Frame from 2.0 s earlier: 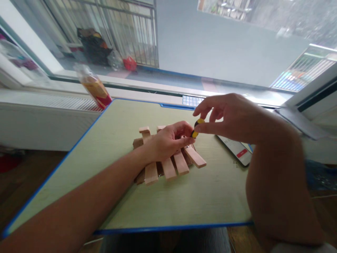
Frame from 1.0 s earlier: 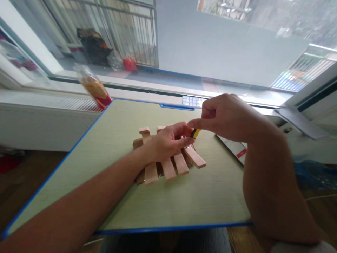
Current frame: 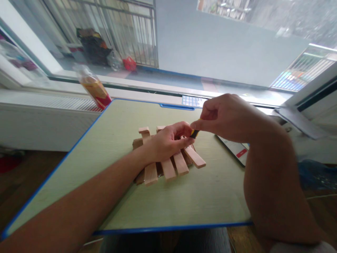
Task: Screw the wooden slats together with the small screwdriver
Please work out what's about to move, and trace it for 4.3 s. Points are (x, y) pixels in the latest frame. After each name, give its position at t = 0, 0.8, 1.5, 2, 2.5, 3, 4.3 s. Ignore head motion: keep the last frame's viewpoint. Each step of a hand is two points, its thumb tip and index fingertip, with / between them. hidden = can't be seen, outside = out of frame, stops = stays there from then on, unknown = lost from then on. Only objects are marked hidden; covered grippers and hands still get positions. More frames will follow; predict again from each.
right hand: (195, 126)/(209, 127) (199, 127)/(199, 126) (194, 128)/(200, 124) (195, 128)/(208, 129) (195, 130)/(200, 125) (198, 128)/(200, 128) (196, 128)/(209, 130)

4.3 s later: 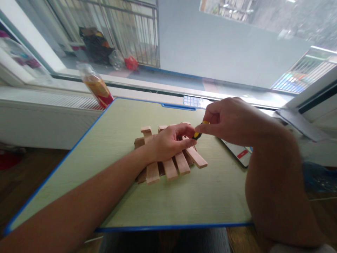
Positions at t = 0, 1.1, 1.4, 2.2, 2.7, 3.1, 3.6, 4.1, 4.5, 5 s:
small yellow and black screwdriver: (198, 134) (198, 133) (197, 134) (198, 132) (197, 133) (198, 131) (198, 133) (195, 131) (192, 124) (194, 127)
left hand: (198, 143)/(198, 138) (198, 143)/(198, 139) (197, 142)/(199, 138) (197, 144)/(199, 138) (197, 143)/(198, 137) (198, 142)/(200, 137) (196, 139)/(199, 131) (172, 120)/(176, 113) (174, 124)/(171, 128) (176, 125)/(172, 128)
right hand: (198, 128)/(211, 130) (198, 128)/(209, 130) (197, 128)/(212, 131) (202, 135)/(201, 133) (192, 129)/(209, 132) (201, 132)/(199, 127) (199, 127)/(209, 128) (197, 127)/(202, 124) (197, 119)/(198, 118) (200, 122)/(200, 120)

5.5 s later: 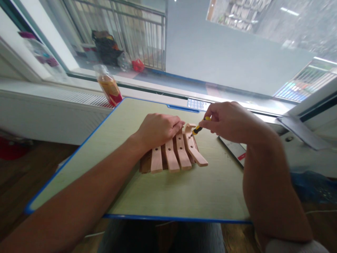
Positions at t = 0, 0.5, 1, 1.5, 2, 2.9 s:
small yellow and black screwdriver: (199, 128) (198, 127) (179, 129) (156, 131) (159, 133) (163, 133)
wooden slat rack: (172, 148) (173, 147) (171, 149) (168, 150) (172, 154) (177, 155)
left hand: (183, 124)/(177, 127) (183, 124)/(178, 128) (180, 125)/(176, 127) (151, 137)/(148, 140) (155, 138)/(150, 143) (160, 138)/(150, 142)
right hand: (200, 123)/(209, 124) (197, 117)/(212, 126) unknown

